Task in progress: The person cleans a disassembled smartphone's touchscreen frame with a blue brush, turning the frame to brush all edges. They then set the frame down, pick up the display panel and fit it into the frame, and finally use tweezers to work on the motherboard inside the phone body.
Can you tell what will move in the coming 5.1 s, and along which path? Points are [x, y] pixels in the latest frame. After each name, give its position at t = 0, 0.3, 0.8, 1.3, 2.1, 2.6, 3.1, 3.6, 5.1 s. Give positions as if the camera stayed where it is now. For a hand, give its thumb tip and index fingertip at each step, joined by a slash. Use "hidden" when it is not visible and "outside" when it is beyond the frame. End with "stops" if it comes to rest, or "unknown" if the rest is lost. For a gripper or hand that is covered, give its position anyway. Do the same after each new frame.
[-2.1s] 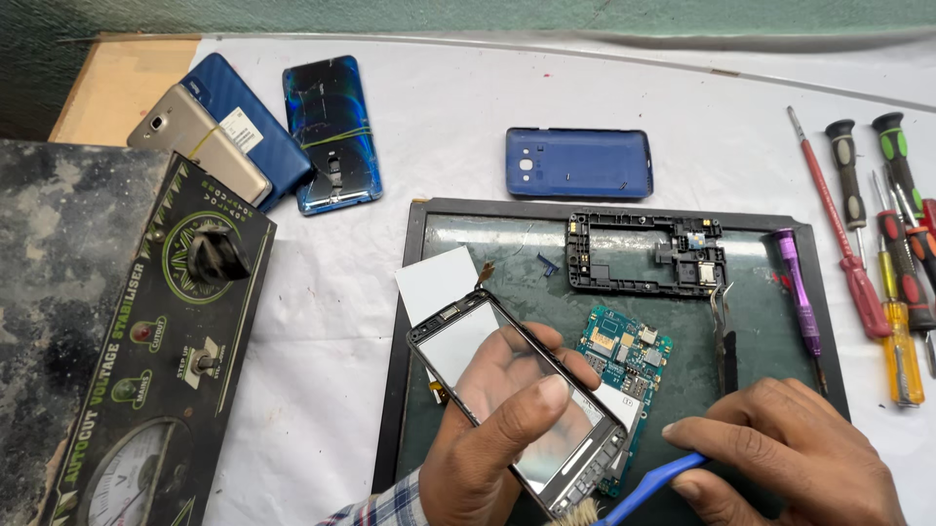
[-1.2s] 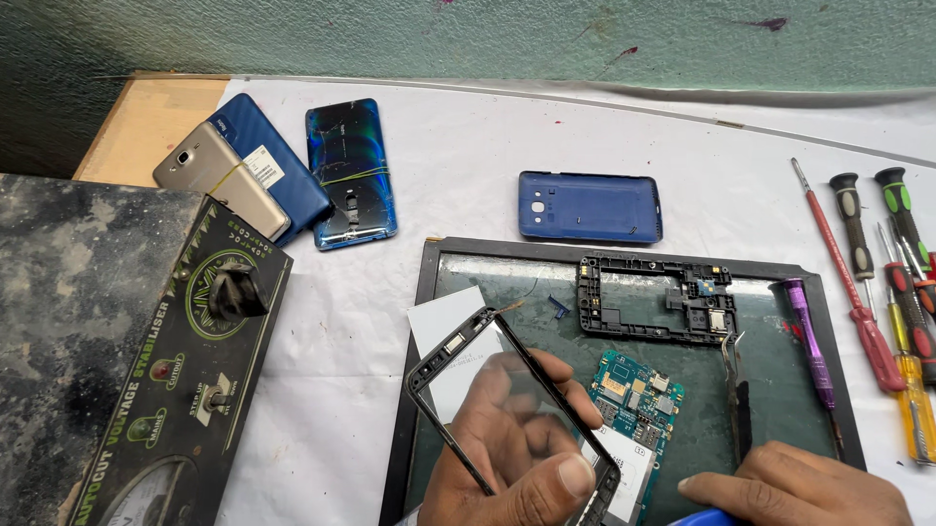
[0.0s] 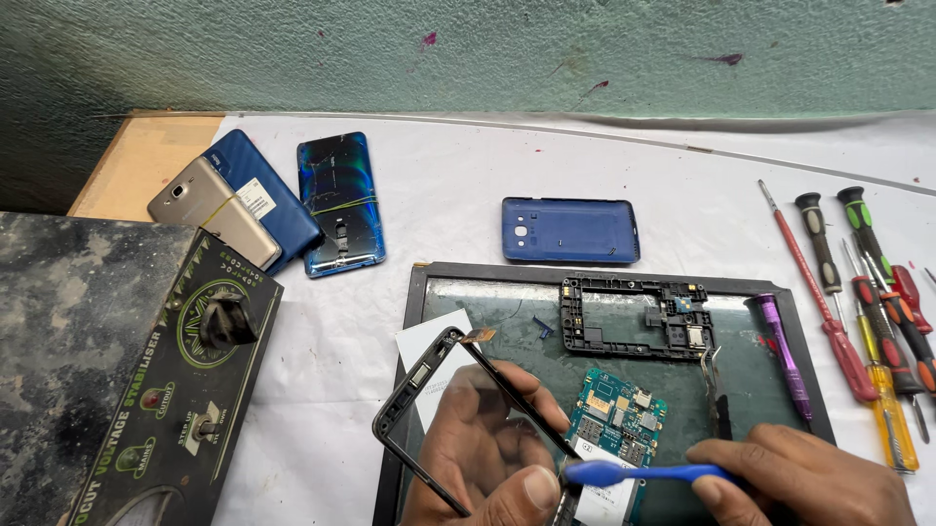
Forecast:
black-framed touchscreen glass: [480, 438] [480, 440] [478, 444] [494, 451] [492, 427] [497, 429] [499, 441] stops
blue toothbrush: [665, 472] [657, 491] [645, 484] [646, 460] [658, 454] [661, 461] [661, 465] [657, 470] [662, 475]
left hand: [543, 455]/[525, 381] [542, 454]/[524, 379] [515, 444]/[518, 379] [504, 415]/[545, 403] [492, 381]/[540, 379] [505, 383]/[548, 383] [507, 398]/[550, 392] [501, 397]/[545, 395] [509, 395]/[555, 393]
right hand: [704, 482]/[705, 459] [705, 506]/[699, 479] [688, 493]/[691, 468] [693, 470]/[701, 437] [695, 469]/[713, 452] [685, 471]/[708, 454] [691, 474]/[709, 452] [689, 482]/[704, 457] [698, 488]/[706, 460]

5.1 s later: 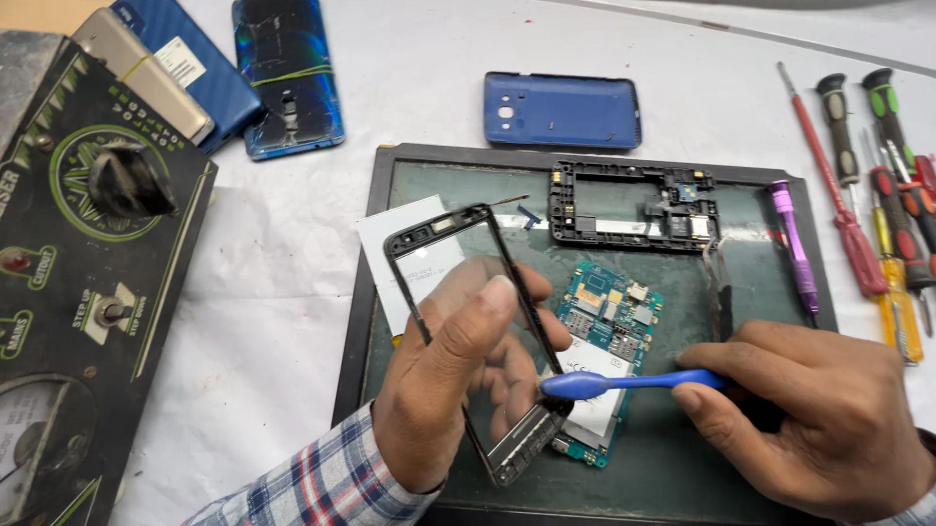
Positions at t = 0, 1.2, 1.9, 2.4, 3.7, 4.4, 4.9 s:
black-framed touchscreen glass: [480, 342] [484, 328] [503, 326] [485, 339] [491, 368] stops
blue toothbrush: [648, 381] [643, 382] [657, 384] [629, 394] [641, 429] [649, 429] [628, 446]
left hand: [489, 282]/[540, 291] [490, 265]/[539, 281] [507, 263]/[553, 280] [487, 277]/[538, 285] [485, 309]/[539, 312] [493, 301]/[550, 304] [491, 300]/[552, 315]
right hand: [685, 392]/[695, 365] [679, 396]/[685, 377] [693, 393]/[687, 376] [672, 408]/[671, 388] [682, 436]/[684, 402] [684, 434]/[683, 398] [674, 452]/[684, 403]

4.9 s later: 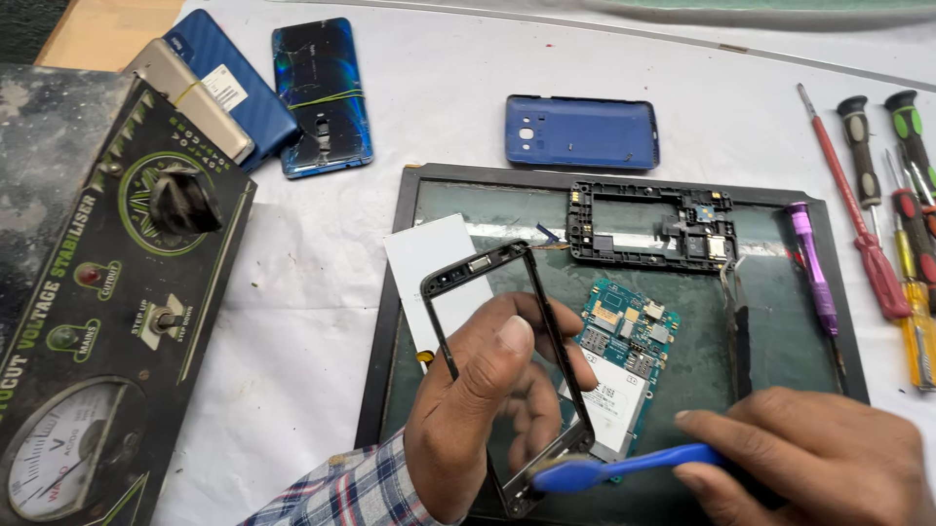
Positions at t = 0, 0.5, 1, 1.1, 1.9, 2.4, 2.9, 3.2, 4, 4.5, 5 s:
black-framed touchscreen glass: [510, 377] [506, 373] [500, 375] [499, 377] [531, 393] [528, 391] [544, 401] [539, 402] [551, 409] [563, 385] [489, 371]
blue toothbrush: [643, 462] [642, 464] [673, 432] [665, 440] [685, 419] [676, 473] [678, 420] [675, 448] [686, 415] [801, 384] [784, 288]
left hand: [510, 316]/[568, 331] [496, 309]/[561, 327] [491, 306]/[559, 329] [488, 306]/[557, 329] [493, 312]/[580, 347] [487, 316]/[551, 317] [514, 327]/[555, 308] [506, 323]/[547, 307] [513, 342]/[580, 323] [536, 347]/[582, 329] [443, 313]/[507, 293]
right hand: [690, 470]/[700, 421] [694, 468]/[696, 416] [717, 436]/[720, 382] [706, 443]/[711, 391] [728, 425]/[742, 374] [718, 470]/[727, 416] [722, 432]/[741, 386] [726, 455]/[738, 410] [728, 432]/[748, 391] [768, 392]/[782, 362] [827, 336]/[840, 324]

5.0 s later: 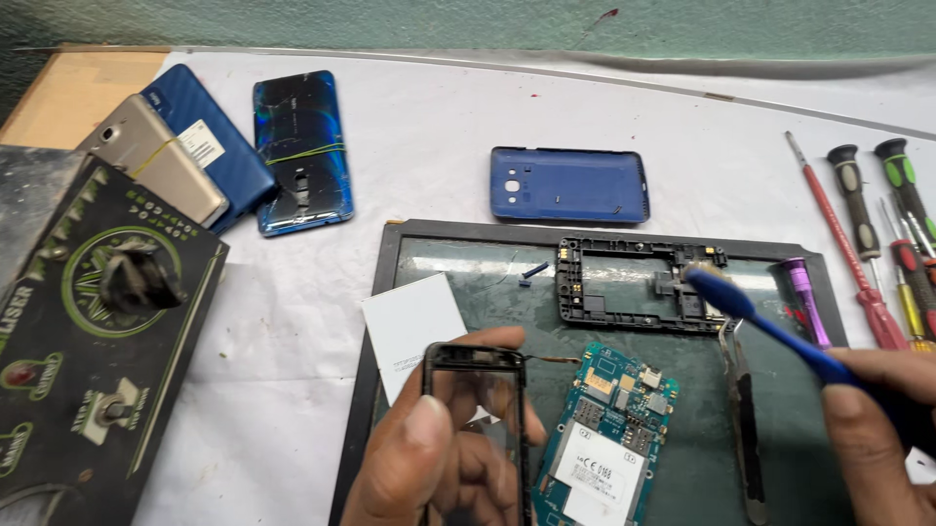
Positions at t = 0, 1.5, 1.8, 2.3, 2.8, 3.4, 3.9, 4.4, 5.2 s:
black-framed touchscreen glass: [477, 443] [512, 454] [509, 452] [512, 459] [517, 468] [500, 482] [484, 487] [484, 489] [506, 495]
blue toothbrush: [785, 338] [678, 469] [660, 507] [657, 488] [661, 475] outside [817, 345] [741, 386] outside
left hand: [424, 387]/[496, 348] [442, 417]/[542, 386] [438, 410]/[529, 391] [457, 405]/[528, 389] [462, 406]/[535, 386] [449, 400]/[528, 379] [430, 406]/[504, 369] [439, 411]/[506, 363] [459, 414]/[538, 376]
right hand: [834, 391]/[846, 376] [752, 495]/[739, 443] [733, 468]/[738, 464] [744, 516]/[716, 473] [739, 494]/[726, 455] outside/[728, 510] [858, 418]/[842, 418] [806, 432]/[802, 392] [742, 524]/[710, 482]

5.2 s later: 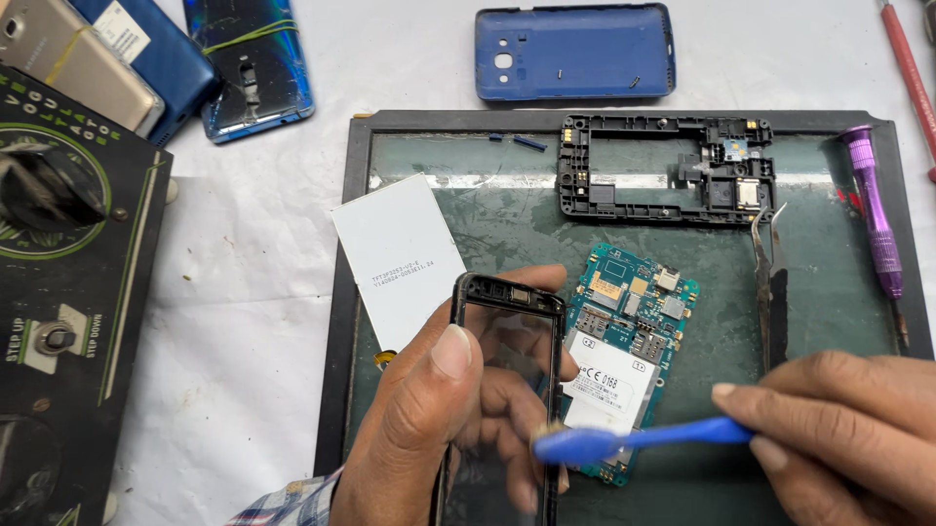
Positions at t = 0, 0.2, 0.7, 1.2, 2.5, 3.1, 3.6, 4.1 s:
black-framed touchscreen glass: [500, 409] [496, 406] [510, 410] [530, 403] [459, 336] [490, 321] [434, 356] [428, 362]
blue toothbrush: [661, 434] [668, 506] [672, 411] [700, 344] [685, 354] [657, 371] [657, 370] [664, 369]
left hand: [434, 327]/[539, 285] [427, 321]/[533, 274] [447, 335]/[546, 289] [485, 362]/[570, 283] [479, 426]/[439, 191] [503, 429]/[458, 195] [563, 449]/[514, 278] [555, 454]/[490, 251]
right hand: [756, 426]/[726, 387] [733, 492]/[714, 448] [743, 419]/[742, 373] [770, 381]/[781, 326] [752, 375]/[751, 332] [731, 389]/[733, 349] [730, 386]/[735, 345] [741, 392]/[752, 348]

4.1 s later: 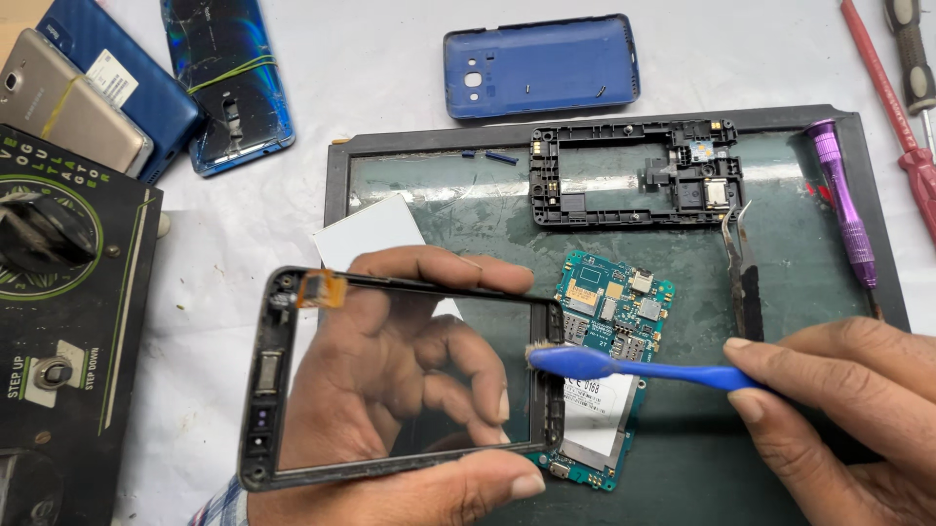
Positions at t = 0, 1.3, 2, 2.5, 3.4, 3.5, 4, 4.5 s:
black-framed touchscreen glass: [407, 377] [421, 385] [414, 362] [420, 373] [431, 388] [429, 387] [410, 355] [427, 374]
blue toothbrush: [655, 370] [695, 337] [671, 407] [678, 370] [691, 341] [688, 344] [674, 405] [684, 345]
left hand: [532, 461]/[464, 265] [547, 483]/[489, 270] [538, 455]/[458, 248] [545, 468]/[476, 256] [525, 434]/[492, 275] [552, 474]/[493, 268] [526, 443]/[462, 248] [533, 472]/[493, 266]
right hand: [732, 389]/[740, 344] [778, 373]/[787, 316] [750, 426]/[756, 373] [751, 404]/[760, 351] [763, 370]/[776, 314] [762, 382]/[776, 328] [749, 425]/[758, 374] [754, 378]/[766, 329]

